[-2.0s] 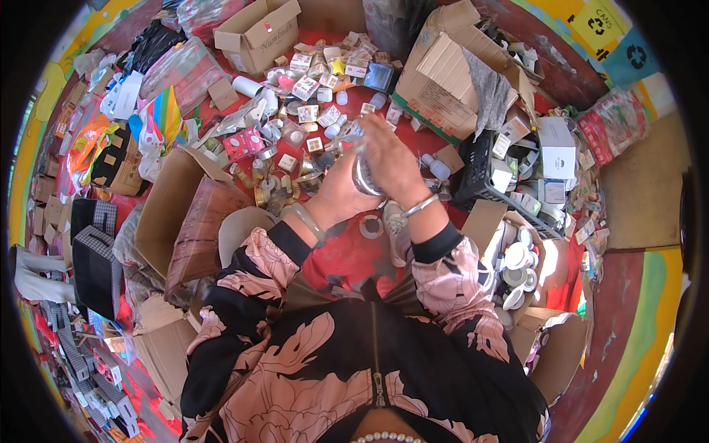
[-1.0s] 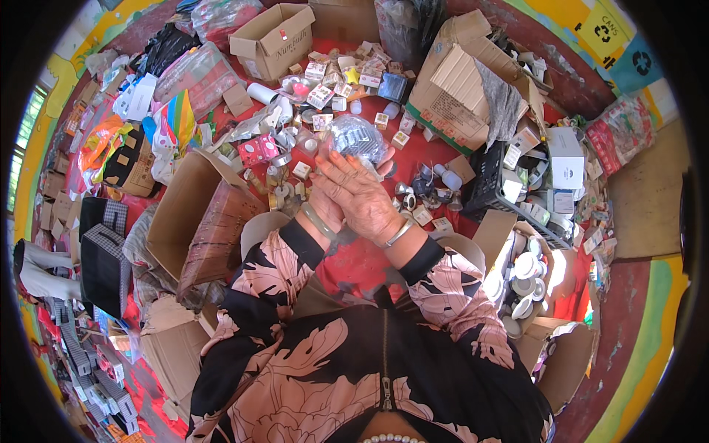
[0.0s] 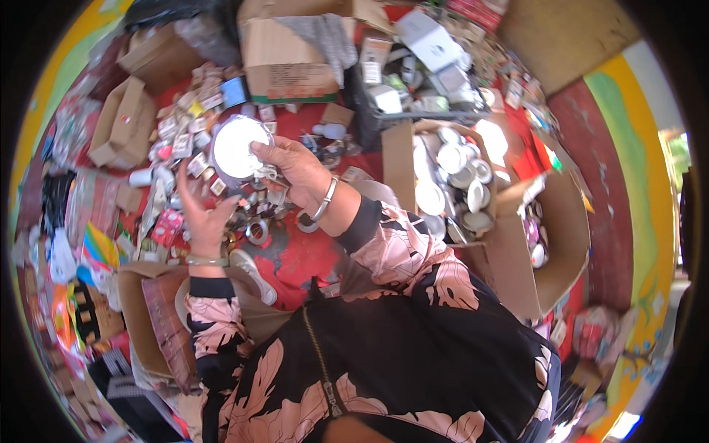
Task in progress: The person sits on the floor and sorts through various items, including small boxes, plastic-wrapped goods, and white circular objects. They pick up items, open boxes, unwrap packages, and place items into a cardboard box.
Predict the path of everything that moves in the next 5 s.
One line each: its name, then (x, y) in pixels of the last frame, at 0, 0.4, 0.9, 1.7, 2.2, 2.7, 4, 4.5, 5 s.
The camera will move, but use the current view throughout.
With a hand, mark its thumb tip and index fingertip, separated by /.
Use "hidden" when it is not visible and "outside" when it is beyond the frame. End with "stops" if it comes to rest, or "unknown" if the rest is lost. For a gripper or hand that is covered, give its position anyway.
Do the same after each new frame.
round light fixture in clear plastic wrap: (240, 148) (488, 179) (449, 180) (415, 138) (423, 131) (428, 134) hidden hidden hidden
silver downlight with black finned back: hidden (261, 176) (261, 176) (261, 176) (261, 176) (261, 176) (261, 176) (222, 152) (182, 171)
small grey-white wiping cloth: (269, 183) hidden hidden hidden hidden hidden hidden (323, 186) (202, 135)
left hand: (237, 196)/(185, 161) (220, 196)/(210, 178) (239, 211)/(234, 198) (242, 223)/(236, 210) (248, 224)/(243, 213) (283, 243)/(279, 235) (262, 183)/(260, 173) (207, 163)/(220, 145) (198, 176)/(181, 150)
right hand: (256, 144)/(251, 146) (498, 187)/(496, 186) (456, 178)/(454, 182) (415, 137)/(420, 146) (419, 136)/(439, 124) (420, 144)/(431, 125) (328, 204)/(306, 193) (317, 174)/(312, 170) (208, 133)/(199, 115)

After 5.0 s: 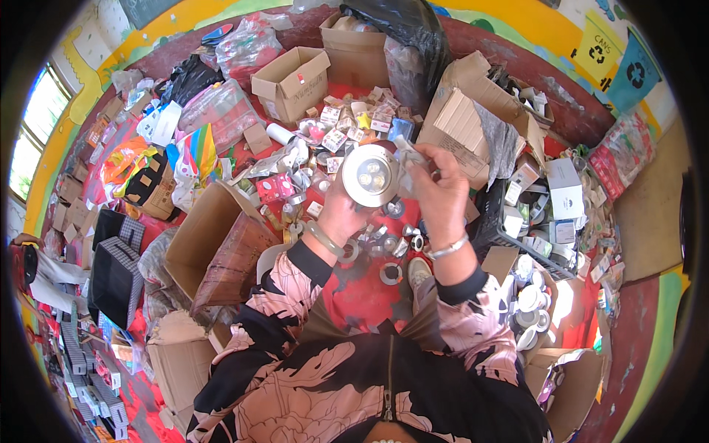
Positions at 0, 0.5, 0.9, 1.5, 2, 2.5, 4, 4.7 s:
silver downlight with black finned back: (371, 175) (366, 177) (367, 192) (368, 188) (374, 195) (374, 191) (375, 186) (375, 171)
small grey-white wiping cloth: (409, 166) (368, 162) (357, 171) (369, 173) (376, 165) (381, 170) (382, 159) (405, 168)
left hand: (385, 191)/(380, 161) (355, 157)/(371, 155) (365, 172)/(376, 165) (368, 173)/(376, 166) (362, 172)/(372, 168) (357, 165)/(374, 166) stops
right hand: (413, 169)/(417, 151) (378, 167)/(369, 155) (376, 187)/(366, 182) (382, 178)/(373, 167) (389, 181)/(381, 173) (392, 189)/(386, 181) (398, 176)/(393, 165) (410, 166)/(410, 157)

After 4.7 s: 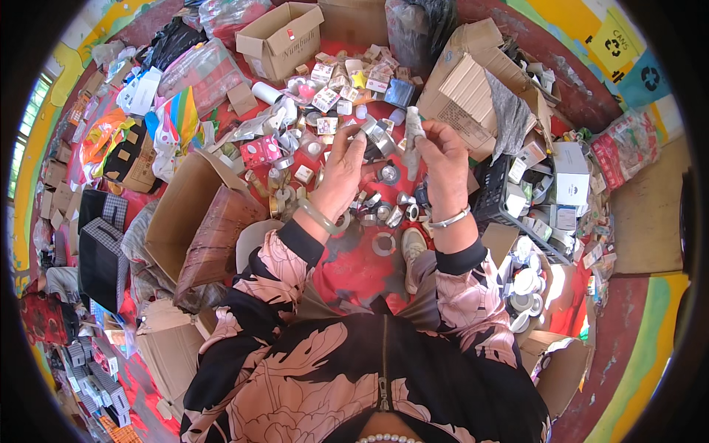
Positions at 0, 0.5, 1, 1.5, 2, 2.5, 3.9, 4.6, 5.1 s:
silver downlight with black finned back: (376, 138) (374, 143) (374, 144) (378, 139) (369, 133) (383, 147) (410, 166) (384, 154) (368, 154)
small grey-white wiping cloth: (413, 140) (394, 137) (400, 142) (416, 136) (455, 148) (411, 150) (433, 149) (425, 129) (395, 140)
left hand: (360, 134)/(368, 128) (361, 136)/(369, 135) (359, 137)/(371, 136) (365, 136)/(374, 132) (370, 149)/(356, 125) (388, 167)/(370, 143) (408, 191)/(393, 128) (392, 171)/(383, 134) (375, 168)/(371, 143)
right hand: (419, 138)/(420, 128) (398, 153)/(403, 144) (400, 157)/(408, 149) (423, 144)/(433, 141) (469, 145)/(460, 148) (407, 159)/(414, 154) (432, 142)/(419, 142) (424, 147)/(420, 145) (386, 170)/(390, 158)

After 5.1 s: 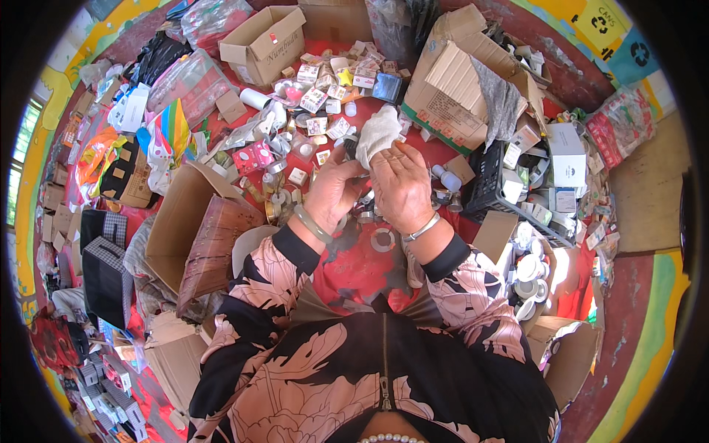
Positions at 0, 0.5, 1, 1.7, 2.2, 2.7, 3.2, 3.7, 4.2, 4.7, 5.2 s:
silver downlight with black finned back: (354, 152) (371, 153) (382, 167) (386, 177) (374, 152) (386, 200) (374, 168) (391, 165) (385, 158) (386, 171) (395, 188)
small grey-white wiping cloth: (379, 135) (436, 132) (418, 161) (414, 193) (397, 185) (410, 212) (404, 193) (415, 192) (418, 168) (385, 139) (399, 156)
left hand: (362, 165)/(357, 140) (360, 158)/(354, 118) (383, 196)/(365, 120) (390, 197)/(367, 122) (381, 170)/(379, 138) (383, 232)/(384, 180) (380, 197)/(378, 151) (386, 192)/(381, 149) (388, 186)/(386, 140) (383, 194)/(377, 163) (394, 214)/(392, 166)
right hand: (372, 166)/(375, 154) (464, 125)/(443, 121) (425, 141)/(417, 136) (408, 158)/(407, 157) (400, 151)/(399, 148) (399, 190)/(403, 187) (402, 164)/(403, 160) (413, 153)/(412, 150) (420, 151)/(419, 150) (409, 159)/(407, 151) (410, 171)/(409, 163)

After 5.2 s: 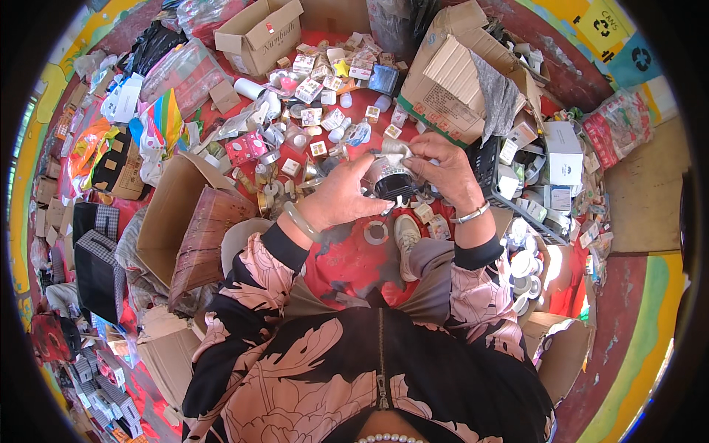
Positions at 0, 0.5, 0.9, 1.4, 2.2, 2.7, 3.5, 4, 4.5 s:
silver downlight with black finned back: (391, 181) (384, 172) (373, 147) (355, 128) (352, 135) (360, 147) (367, 144) (352, 133) (351, 138)
small grey-white wiping cloth: (395, 148) (401, 146) (433, 123) (428, 123) (362, 156) (355, 124) (386, 123) (395, 140) (377, 132)
left hand: (390, 208)/(389, 158) (376, 199)/(380, 160) (369, 173)/(370, 137) (352, 148)/(354, 124) (327, 133)/(345, 133) (340, 132)/(362, 128) (346, 139)/(370, 126) (336, 128)/(353, 123) (343, 134)/(356, 118)
right hand: (407, 164)/(406, 156) (407, 155)/(409, 150) (448, 130)/(445, 121) (441, 136)/(446, 116) (360, 197)/(345, 177) (384, 157)/(365, 128) (401, 145)/(397, 130) (409, 146)/(404, 135) (385, 151)/(384, 138)

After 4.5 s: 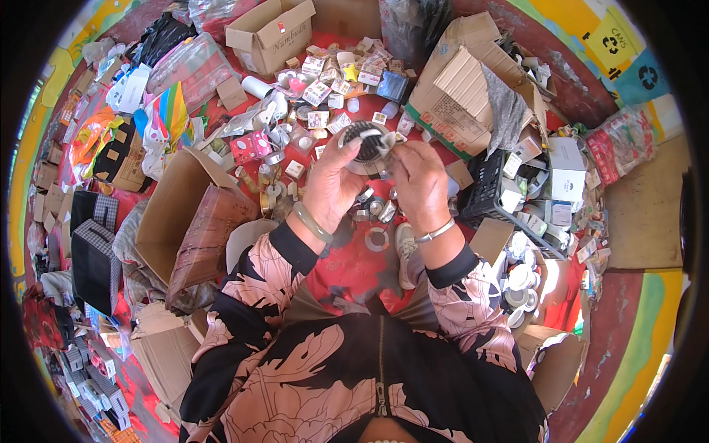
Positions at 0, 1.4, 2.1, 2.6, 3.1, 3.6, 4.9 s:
silver downlight with black finned back: (364, 146) (380, 152) (364, 144) (375, 158) (360, 142) (378, 158) (388, 165)
small grey-white wiping cloth: (390, 142) (405, 156) (410, 148) (389, 132) (440, 147) (421, 193) (423, 195)
left hand: (357, 141)/(370, 127) (380, 158)/(374, 127) (352, 143)/(357, 119) (361, 163)/(367, 125) (335, 138)/(350, 115) (359, 166)/(376, 134) (375, 168)/(379, 153)
right hand: (397, 161)/(396, 148) (408, 150)/(406, 142) (419, 153)/(417, 144) (408, 163)/(405, 148) (455, 148)/(451, 137) (408, 161)/(402, 156) (400, 172)/(400, 150)

